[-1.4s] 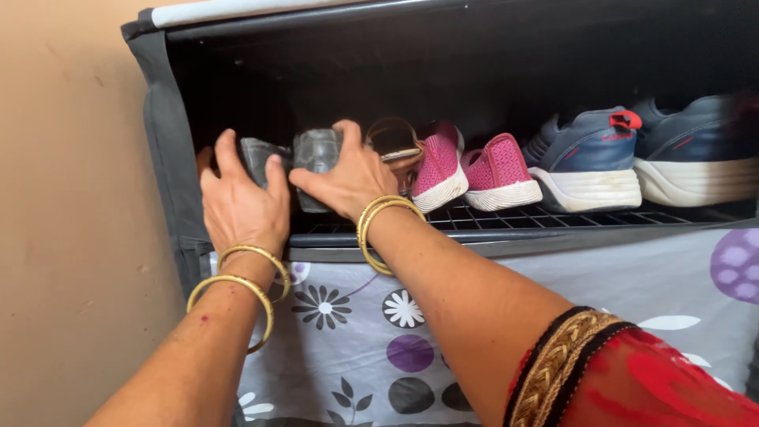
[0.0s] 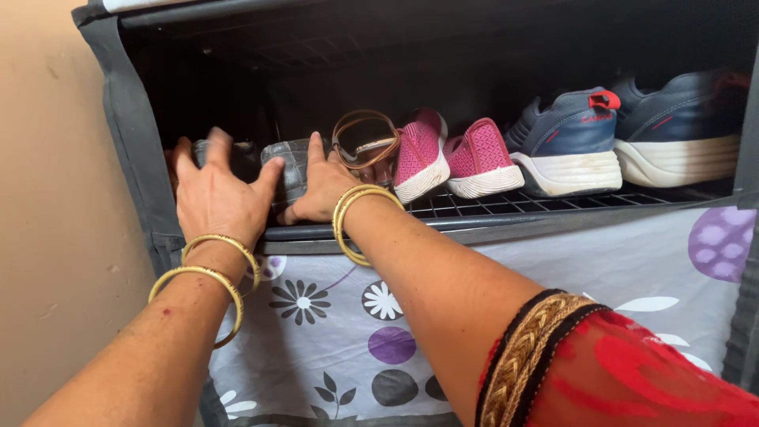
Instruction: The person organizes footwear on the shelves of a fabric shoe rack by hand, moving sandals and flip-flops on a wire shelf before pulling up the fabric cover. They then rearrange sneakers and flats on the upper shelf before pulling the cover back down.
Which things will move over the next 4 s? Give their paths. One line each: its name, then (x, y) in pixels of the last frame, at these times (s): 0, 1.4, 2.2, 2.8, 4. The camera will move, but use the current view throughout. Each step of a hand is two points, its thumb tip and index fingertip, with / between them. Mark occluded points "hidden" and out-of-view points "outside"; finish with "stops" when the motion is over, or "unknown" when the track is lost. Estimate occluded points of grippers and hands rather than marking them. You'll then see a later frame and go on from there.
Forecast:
black leather shoe: (228, 161) (243, 162) (227, 194) (227, 194) hidden
black leather shoe: (288, 172) (294, 171) (330, 158) stops
left hand: (284, 166)/(236, 148) (236, 173)/(227, 148) (337, 288)/(312, 272) (384, 144)/(369, 126) outside
right hand: (283, 224)/(324, 129) (283, 212)/(309, 180) (384, 342)/(399, 330) (465, 144)/(432, 64) outside

